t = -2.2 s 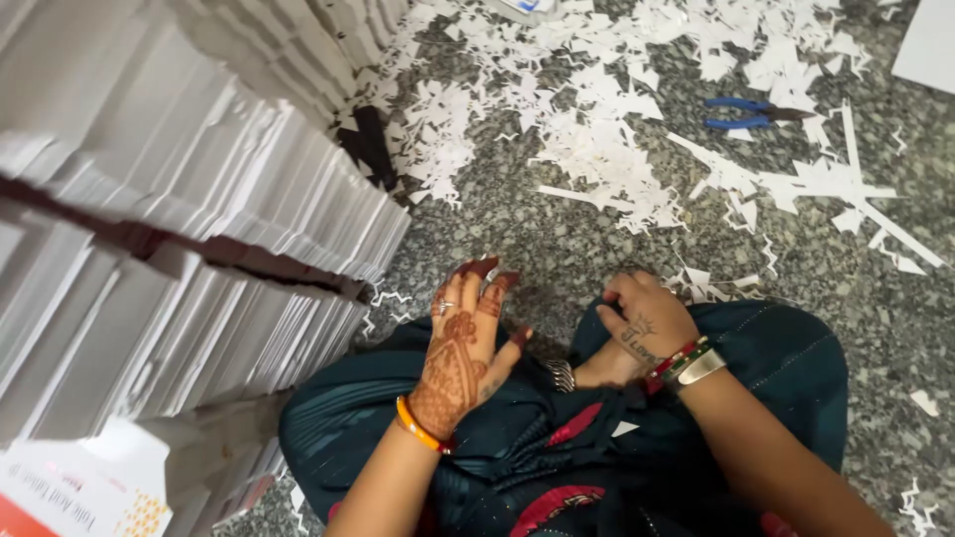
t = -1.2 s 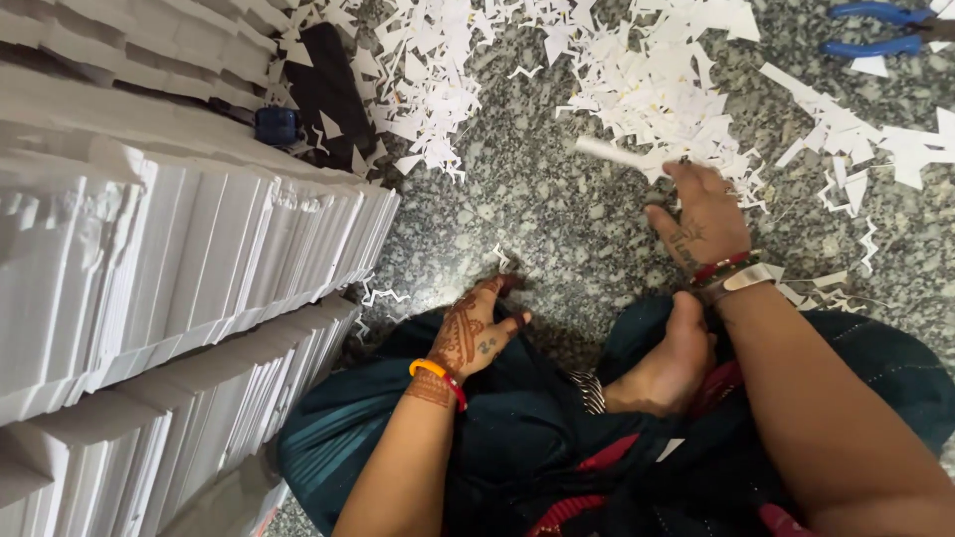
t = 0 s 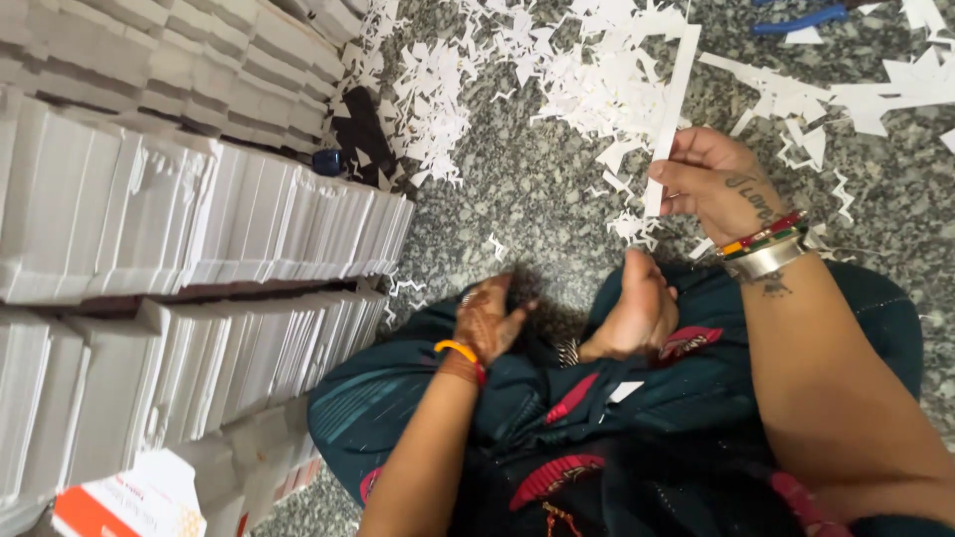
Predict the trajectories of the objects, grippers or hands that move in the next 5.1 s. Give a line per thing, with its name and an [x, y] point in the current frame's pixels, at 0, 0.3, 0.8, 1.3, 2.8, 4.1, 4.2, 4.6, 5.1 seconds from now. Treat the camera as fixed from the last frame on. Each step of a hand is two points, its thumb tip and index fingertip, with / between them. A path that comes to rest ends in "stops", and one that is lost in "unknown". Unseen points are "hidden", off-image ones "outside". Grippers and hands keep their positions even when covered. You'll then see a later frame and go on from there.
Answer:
narrow white paper strip: [671, 119] [617, 202] [549, 266] [512, 288] [476, 319] [487, 316] [485, 315] [467, 322] [465, 321]
left hand: [528, 311]/[506, 277] [594, 304]/[587, 281] [545, 343]/[541, 326] [564, 351]/[558, 326] [486, 274]/[481, 264] [483, 271]/[479, 266] [483, 270]/[480, 264] [482, 267]/[478, 261] [475, 269]/[472, 263]
right hand: [656, 167]/[660, 161] [598, 239]/[603, 228] [557, 292]/[559, 275] [557, 299]/[550, 276] [534, 314]/[532, 298] [546, 306]/[551, 304] [544, 306]/[548, 304] [529, 306]/[535, 308] [531, 305]/[536, 308]

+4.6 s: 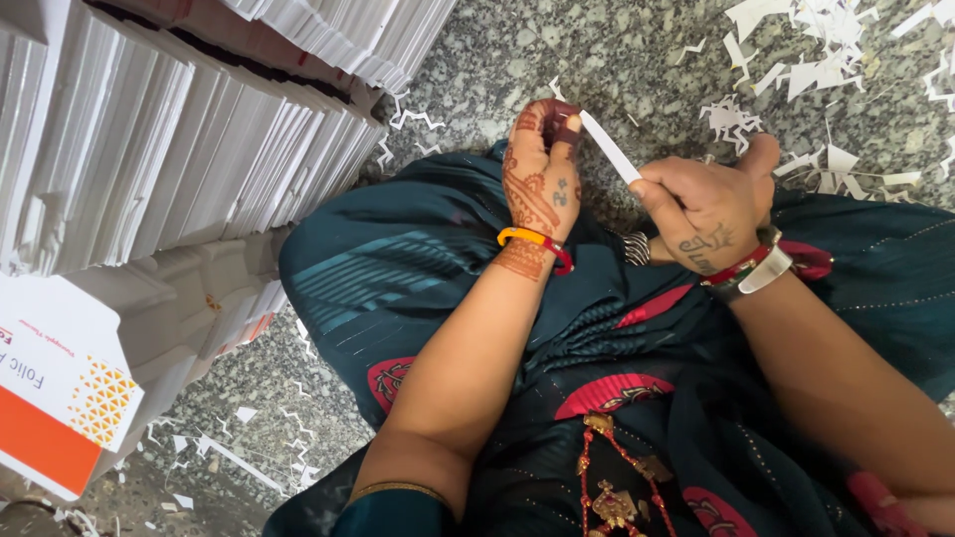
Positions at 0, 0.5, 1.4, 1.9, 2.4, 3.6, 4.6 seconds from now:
narrow white paper strip: [624, 166] [627, 162] [638, 158] [642, 151] [642, 143] [658, 137] [662, 126]
left hand: [575, 122]/[570, 114] [575, 119]/[573, 110] [613, 155]/[608, 88] [629, 157]/[631, 80] [656, 165]/[626, 64] [658, 158]/[656, 109] [653, 149]/[660, 128]
right hand: [640, 181]/[641, 187] [644, 180]/[644, 187] [651, 181]/[641, 171] [652, 174]/[649, 153] [665, 165]/[665, 158] [661, 157]/[685, 146] [673, 143]/[680, 126]

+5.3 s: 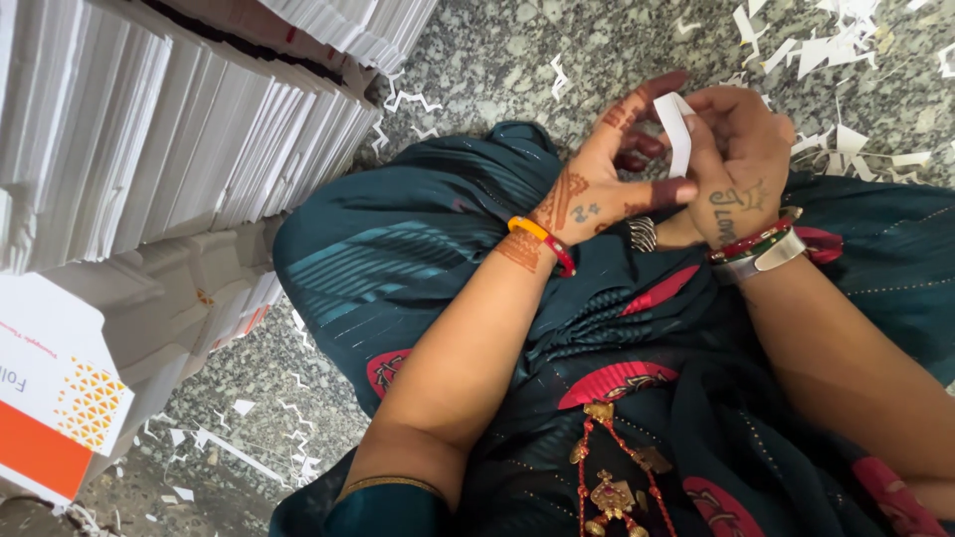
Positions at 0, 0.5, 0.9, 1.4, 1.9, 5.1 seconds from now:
narrow white paper strip: [677, 131] [629, 126] [595, 117] [602, 124] [633, 155] hidden
left hand: [684, 197]/[675, 85] [653, 142]/[656, 102] [588, 115]/[598, 117] [617, 156]/[617, 144] [618, 191]/[611, 159] [606, 178]/[577, 164]
right hand: [691, 117]/[694, 113] [671, 135]/[671, 120] [651, 146]/[650, 136] [644, 147]/[644, 130] [650, 161]/[655, 143] [606, 198]/[658, 201]

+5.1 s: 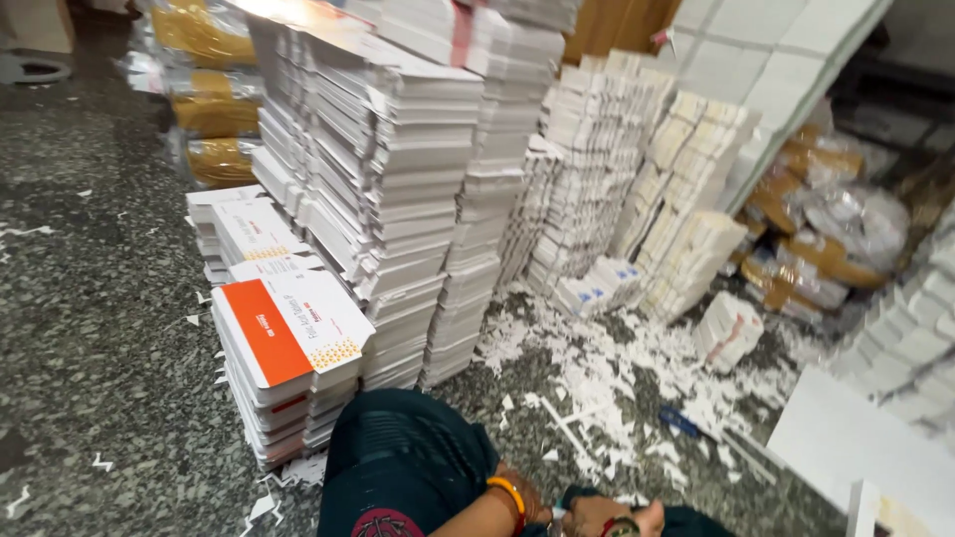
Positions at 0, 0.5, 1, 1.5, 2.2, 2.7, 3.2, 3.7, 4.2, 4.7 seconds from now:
narrow white paper strip: hidden [557, 523] [564, 515] [554, 444] [566, 444] [557, 452] [564, 453] [697, 390] [569, 395] [553, 426]
left hand: [551, 523]/[528, 513] [549, 528]/[527, 520] [557, 520]/[538, 512] [500, 439]/[489, 419] [479, 448]/[470, 441] [492, 446]/[478, 440] [488, 453]/[482, 458] [503, 452]/[491, 449] [520, 437]/[509, 427] [544, 422]/[552, 417]
right hand: [559, 519]/outside [571, 531]/outside [579, 532]/[585, 530] [570, 464]/[575, 474] [577, 456]/[580, 469] [581, 469]/[581, 462] [575, 461]/[575, 456] [694, 413]/[687, 403] [586, 411]/[578, 404] [558, 428]/[556, 430]

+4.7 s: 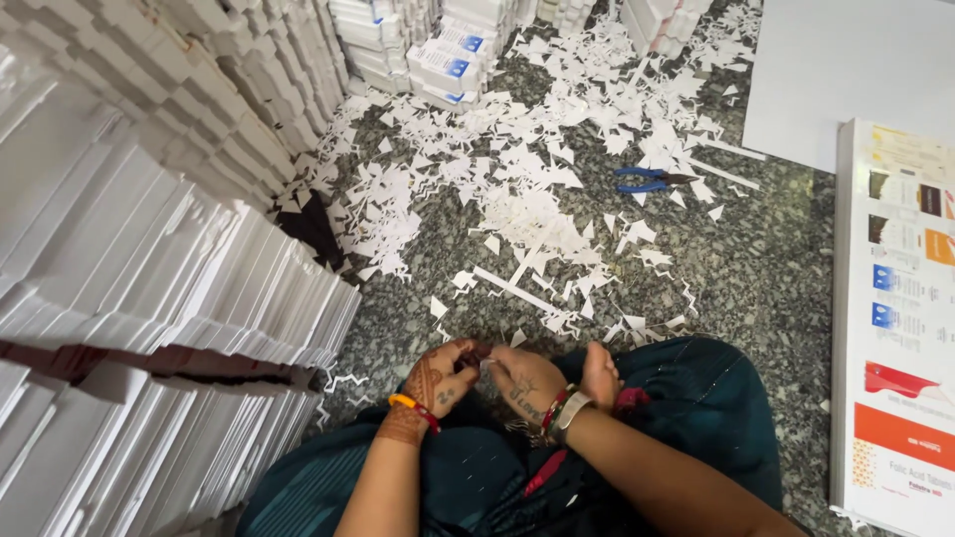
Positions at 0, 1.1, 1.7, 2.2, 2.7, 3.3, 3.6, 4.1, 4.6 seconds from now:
left hand: [474, 371]/[480, 351] [453, 357]/[452, 345] [471, 377]/[468, 361] [487, 382]/[482, 359] [475, 352]/[457, 340] [490, 361]/[472, 369] [480, 350]/[466, 358] [462, 343]/[455, 342] [470, 358]/[473, 345]
right hand: [491, 368]/[491, 364] [483, 372]/[482, 366] [483, 394]/[487, 394] [492, 386]/[500, 391] [489, 384]/[485, 377] [500, 375]/[488, 361] [489, 371]/[485, 349] stops

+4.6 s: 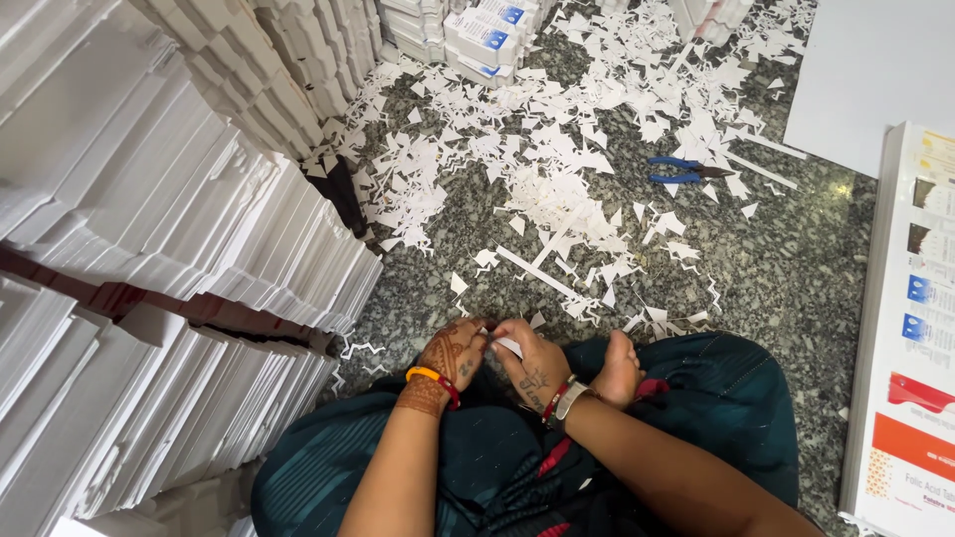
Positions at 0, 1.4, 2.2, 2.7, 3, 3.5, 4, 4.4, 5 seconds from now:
narrow white paper strip: [507, 345] [493, 322] [496, 330] [504, 337] [517, 336] [512, 329] [514, 330] [523, 335] [505, 331]
left hand: [481, 335]/[484, 322] [496, 327]/[496, 315] [494, 332]/[496, 315] [504, 328]/[505, 329] [513, 338]/[514, 335] [511, 340]/[509, 329] [502, 331]/[506, 322] [509, 328]/[511, 321] [502, 320]/[496, 307]
right hand: [497, 346]/[498, 332] [498, 346]/[502, 311] [490, 354]/[500, 316] [491, 352]/[499, 322] [508, 345]/[496, 317] [502, 343]/[508, 297] [506, 334]/[506, 318] stops

